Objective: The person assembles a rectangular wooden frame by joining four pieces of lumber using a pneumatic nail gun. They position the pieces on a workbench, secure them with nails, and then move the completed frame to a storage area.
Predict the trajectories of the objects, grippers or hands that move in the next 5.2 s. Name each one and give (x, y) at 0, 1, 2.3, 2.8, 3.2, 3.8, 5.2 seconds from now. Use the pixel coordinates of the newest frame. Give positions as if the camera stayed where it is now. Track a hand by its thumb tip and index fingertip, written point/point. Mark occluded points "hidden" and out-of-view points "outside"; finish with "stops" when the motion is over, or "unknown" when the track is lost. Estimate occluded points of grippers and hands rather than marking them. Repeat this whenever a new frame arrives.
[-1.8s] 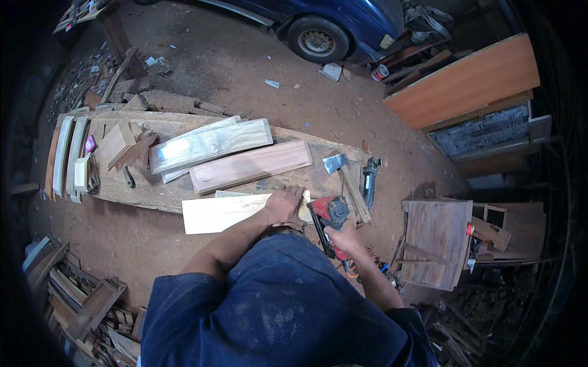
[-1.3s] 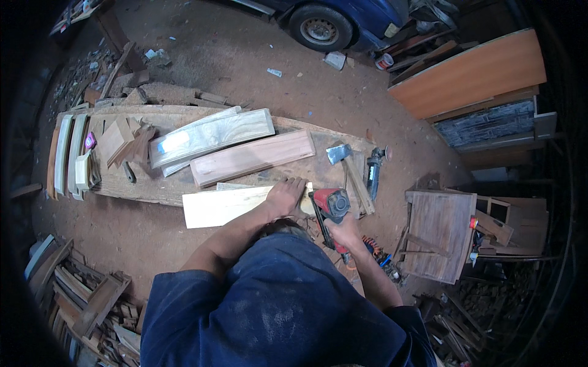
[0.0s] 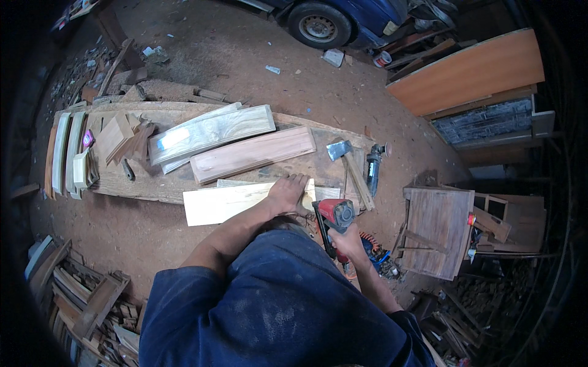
red pneumatic nail gun: (335, 223) (334, 228) (313, 183) stops
small rectangular wooden frame: (248, 202) (248, 202) (352, 212) (396, 321) (400, 328) (391, 347) outside
left hand: (306, 214)/(305, 178) (306, 213)/(305, 178) (364, 184)/(357, 155) (429, 305)/(424, 296) (399, 322)/(397, 315) (393, 337)/(392, 334) (384, 333)/(381, 329)
right hand: (330, 231)/(333, 229) (330, 236)/(333, 228) (362, 251)/(361, 218) (374, 343)/(392, 324) (385, 349)/(394, 342) (366, 364)/outside outside

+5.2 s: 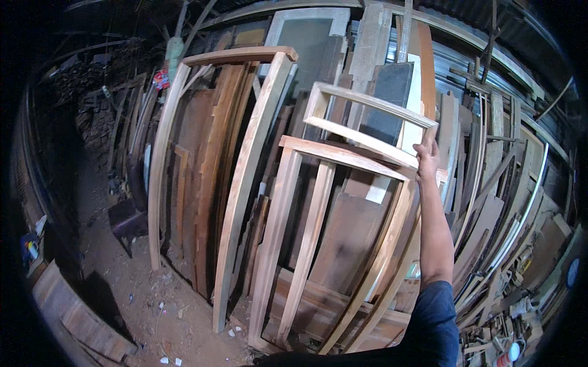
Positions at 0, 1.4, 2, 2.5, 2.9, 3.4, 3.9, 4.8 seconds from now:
small rectangular wooden frame: (369, 124) (347, 135) (352, 134) (411, 149) (496, 217) (493, 362) hidden hidden
left hand: (209, 357)/(209, 363) (218, 340)/(219, 344) (226, 322)/(226, 327) (236, 312)/(235, 317) (265, 312)/(263, 314) (433, 350)/(443, 333) outside/(486, 366) outside
right hand: (413, 146)/(428, 139) (388, 152)/(400, 150) (394, 147)/(404, 149) (448, 166)/(451, 166) (545, 217)/(552, 208) unknown

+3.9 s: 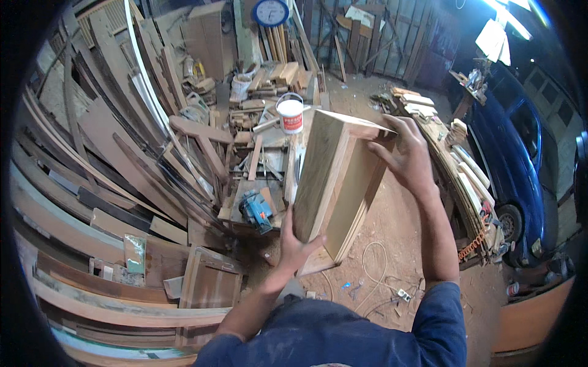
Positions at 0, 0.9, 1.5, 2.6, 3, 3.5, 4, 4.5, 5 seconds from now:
small rectangular wooden frame: (338, 188) (340, 72) (383, 58) (362, 63) (408, 57) hidden hidden hidden hidden
left hand: (324, 238)/(290, 205) (310, 179)/(300, 179) (315, 147)/(291, 141) (313, 130)/(295, 124) (360, 135)/(350, 134) (391, 131)/(385, 132) (417, 135)/(414, 137) (414, 138)/(410, 139) (427, 150)/(423, 152)
right hand: (376, 149)/(388, 123) (393, 306)/(390, 313) (447, 206)/(445, 209) (427, 136)/(428, 139) (462, 67)/(461, 69) (480, 87)/(482, 87) (470, 170)/(473, 176) (474, 210)/(481, 215) (482, 213)/(487, 218)

